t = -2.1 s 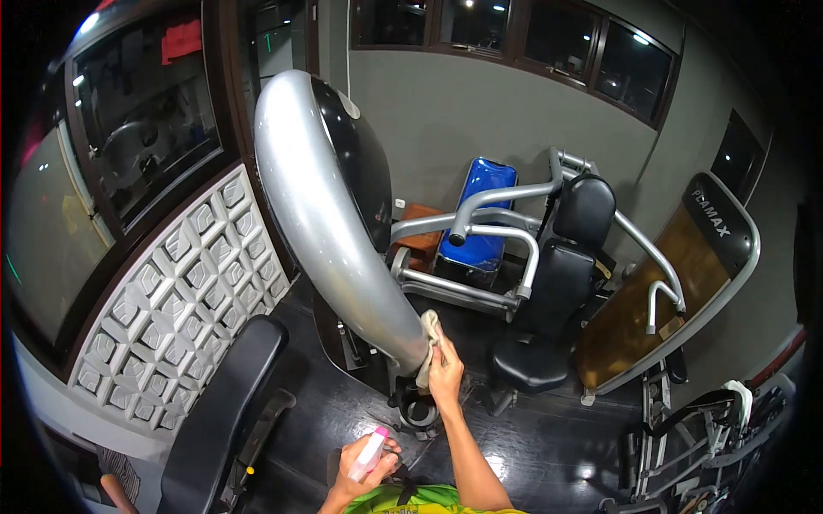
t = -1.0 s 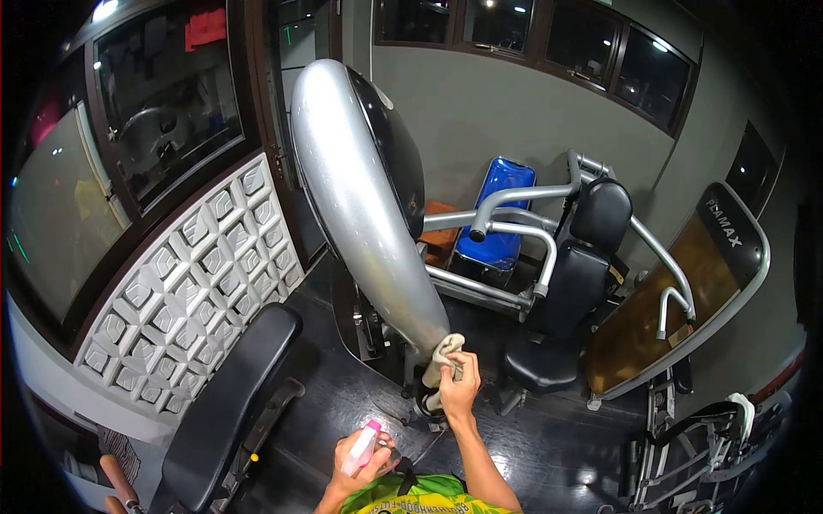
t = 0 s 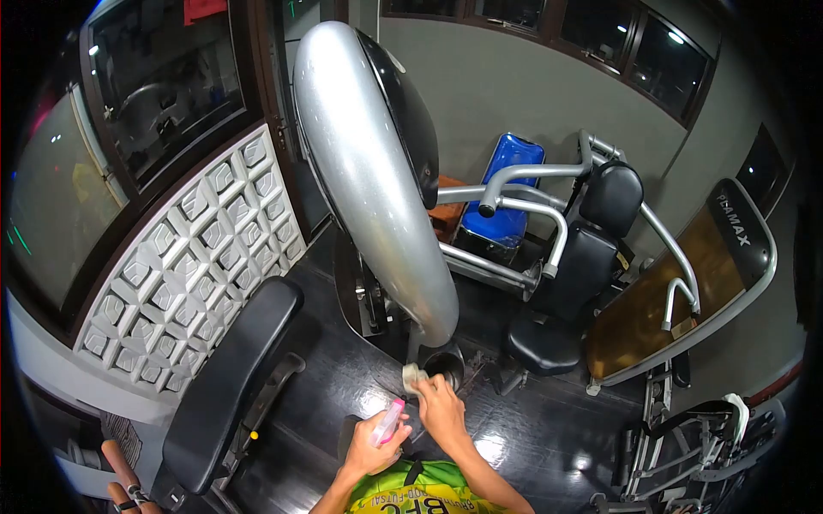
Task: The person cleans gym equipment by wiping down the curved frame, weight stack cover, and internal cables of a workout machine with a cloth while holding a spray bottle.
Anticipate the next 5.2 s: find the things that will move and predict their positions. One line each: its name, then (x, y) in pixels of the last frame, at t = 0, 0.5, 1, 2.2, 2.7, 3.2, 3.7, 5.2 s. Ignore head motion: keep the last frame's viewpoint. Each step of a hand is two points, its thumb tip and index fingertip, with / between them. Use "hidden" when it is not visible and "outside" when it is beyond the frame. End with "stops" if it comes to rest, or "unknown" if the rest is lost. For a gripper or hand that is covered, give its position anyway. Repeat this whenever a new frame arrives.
beige cleaning cloth: (413, 379) (497, 426) (442, 348) (441, 380) (442, 389) (437, 403) (455, 374) (451, 302)
clear spray bottle with pink nozzle: (388, 423) (409, 420) (415, 423) (390, 427) (375, 424) (370, 426) (385, 424) (364, 422)
left hand: (409, 431)/(404, 420) (423, 424)/(416, 421) (429, 427)/(426, 420) (405, 432)/(405, 425) (393, 426)/(391, 421) (389, 427)/(385, 421) (405, 426)/(403, 418) (388, 424)/(388, 413)
right hand: (422, 396)/(418, 385) (509, 413)/(516, 405) (456, 369)/(450, 350) (454, 359)/(452, 347) (449, 387)/(445, 373) (445, 409)/(433, 391) (463, 390)/(463, 367) (449, 326)/(450, 297)

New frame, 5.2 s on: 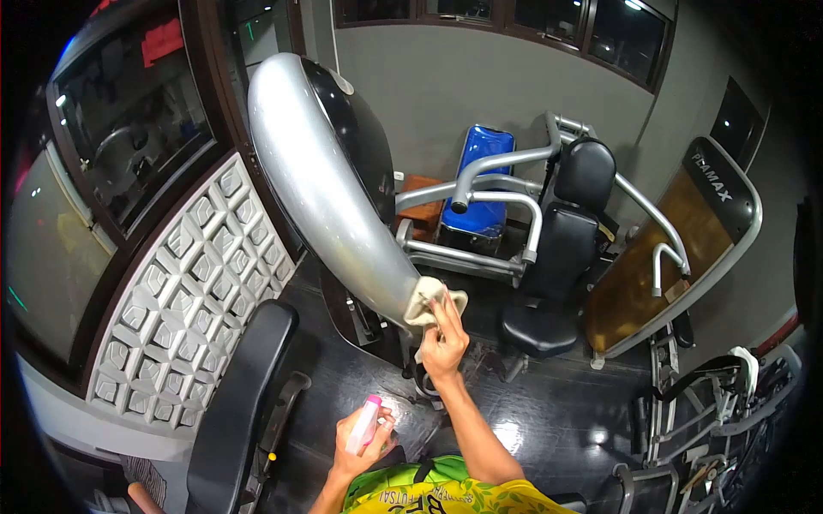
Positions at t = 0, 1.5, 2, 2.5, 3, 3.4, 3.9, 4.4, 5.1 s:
beige cleaning cloth: (430, 303) (441, 349) (400, 290) (442, 315) (466, 285) (476, 272) (425, 154) (338, 86) (363, 203)
clear spray bottle with pink nozzle: (365, 427) (437, 412) (480, 425) (468, 357) (461, 271) (465, 248) (470, 273) (455, 315) (437, 306)
left hand: (388, 426)/(386, 415) (457, 401)/(437, 391) (490, 404)/(480, 396) (476, 330)/(456, 327) (460, 238)/(449, 244) (460, 216)/(450, 221) (469, 241)/(452, 237) (459, 288)/(443, 286) (450, 283)/(434, 278)
right hand: (431, 326)/(428, 299) (466, 349)/(447, 346) (418, 288)/(404, 275) (457, 311)/(446, 301) (474, 277)/(465, 269) (484, 263)/(473, 254) (430, 171)/(426, 147) (357, 101)/(344, 82) (377, 183)/(367, 185)

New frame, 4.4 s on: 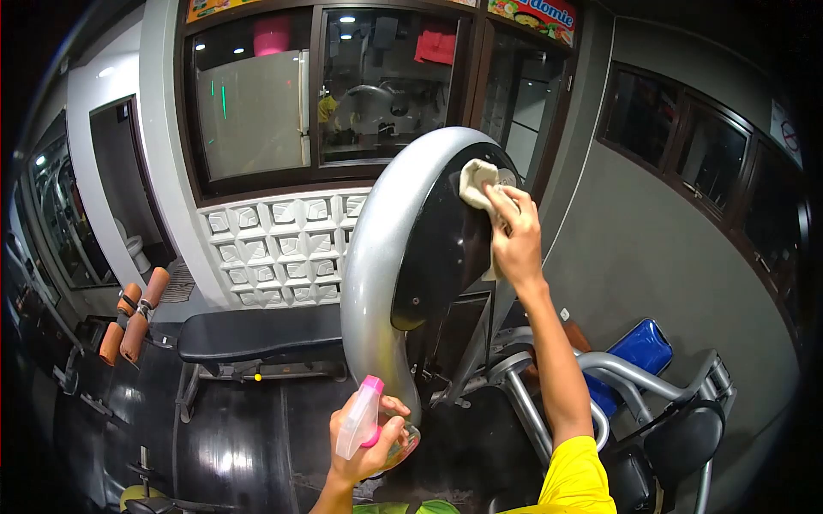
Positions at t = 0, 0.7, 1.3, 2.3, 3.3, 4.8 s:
beige cleaning cloth: (481, 190) (385, 294) (398, 270) (443, 275) (474, 264) (468, 223)
clear spray bottle with pink nozzle: (370, 427) (378, 411) (378, 403) (379, 406) (380, 406) (361, 435)
left hand: (399, 419)/(390, 404) (406, 411)/(401, 395) (402, 405)/(401, 391) (404, 407)/(403, 392) (401, 406)/(402, 391) (390, 440)/(389, 424)
right hand: (492, 216)/(485, 190) (417, 291)/(395, 284) (430, 276)/(405, 268) (470, 294)/(456, 283) (478, 185)/(474, 170) (489, 233)/(474, 194)

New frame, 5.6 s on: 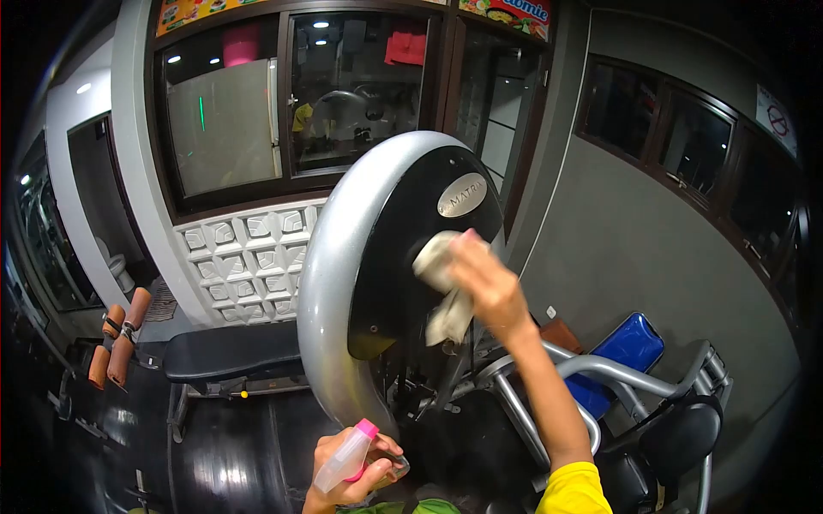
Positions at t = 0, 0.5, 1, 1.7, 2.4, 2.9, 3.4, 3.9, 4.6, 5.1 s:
beige cleaning cloth: (442, 276) (442, 286) (437, 290) (416, 229) (398, 207) (455, 185) (456, 167) (451, 149) (426, 137) (382, 214)
clear spray bottle with pink nozzle: (356, 461) (388, 446) (391, 440) (387, 441) (385, 438) (376, 438) (375, 436) (383, 433) (364, 445) (362, 452)
left hand: (384, 461)/(383, 444) (416, 451)/(411, 430) (417, 442)/(414, 425) (412, 442)/(409, 425) (409, 439)/(408, 421) (400, 440)/(397, 421) (400, 438)/(395, 419) (411, 437)/(403, 419) (390, 444)/(385, 426) (388, 449)/(382, 432)
right hand: (464, 278)/(455, 269) (461, 292)/(455, 284) (466, 283)/(441, 264) (450, 231)/(423, 215) (426, 246)/(413, 210) (466, 208)/(457, 176) (475, 200)/(465, 159) (464, 167)/(453, 135) (442, 168)/(427, 141) (430, 229)/(407, 217)

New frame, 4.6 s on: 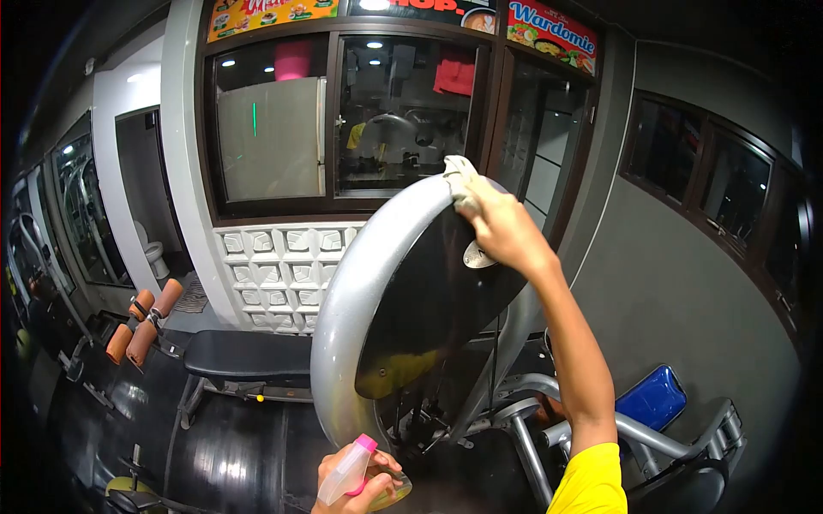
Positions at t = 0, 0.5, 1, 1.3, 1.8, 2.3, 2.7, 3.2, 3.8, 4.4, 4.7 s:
beige cleaning cloth: (460, 180) (406, 259) (386, 364) (486, 266) (498, 283) (518, 287) (561, 300) (554, 288) (530, 252) (514, 235) (450, 243)
clear spray bottle with pink nozzle: (358, 474) (354, 479) (343, 486) (334, 501) (351, 500) (406, 445) (456, 391) (472, 386) (421, 424) (409, 424) (405, 433)
left hand: (383, 478)/(381, 461) (380, 482)/(377, 466) (369, 489)/(365, 472) (359, 506)/(358, 492) (377, 503)/(377, 489) (437, 441)/(425, 425) (485, 373)/(471, 371) (498, 368)/(490, 354) (444, 418)/(439, 405) (431, 419)/(425, 406) (432, 432)/(428, 420)
right hand: (475, 214)/(462, 185) (454, 279)/(431, 265) (409, 399)/(388, 382) (492, 314)/(485, 271) (513, 320)/(502, 293) (524, 316)/(521, 285) (564, 308)/(571, 282) (565, 286)/(562, 273) (533, 282)/(528, 255) (533, 251)/(523, 221) (463, 288)/(449, 247)

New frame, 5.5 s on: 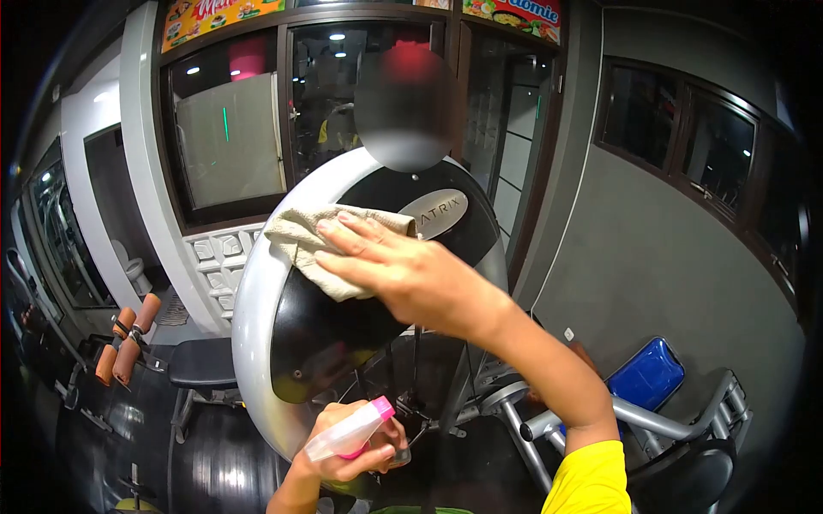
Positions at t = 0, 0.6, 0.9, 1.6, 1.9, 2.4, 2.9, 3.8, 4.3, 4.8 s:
beige cleaning cloth: (328, 244) (402, 187) (393, 186) (467, 224) (361, 298) (400, 306) (408, 299) (493, 220) (453, 222) (445, 158)
clear spray bottle with pink nozzle: (358, 437) (402, 429) (396, 427) (377, 424) (371, 439) (382, 432) (385, 436) (386, 433) (380, 433) (383, 427)
left hand: (393, 447)/(392, 433) (441, 438)/(444, 423) (431, 434)/(431, 417) (405, 430)/(406, 415) (404, 452)/(403, 437) (415, 454)/(409, 431) (422, 453)/(414, 433) (417, 444)/(415, 426) (402, 440)/(395, 417) (409, 437)/(407, 417)
right hand: (375, 273)/(330, 254) (431, 228)/(390, 199) (438, 210)/(406, 189) (489, 268)/(463, 230) (398, 334)/(360, 313) (437, 334)/(410, 324) (436, 345)/(400, 314) (492, 226)/(492, 212) (482, 255)/(458, 216) (449, 189)/(439, 167)

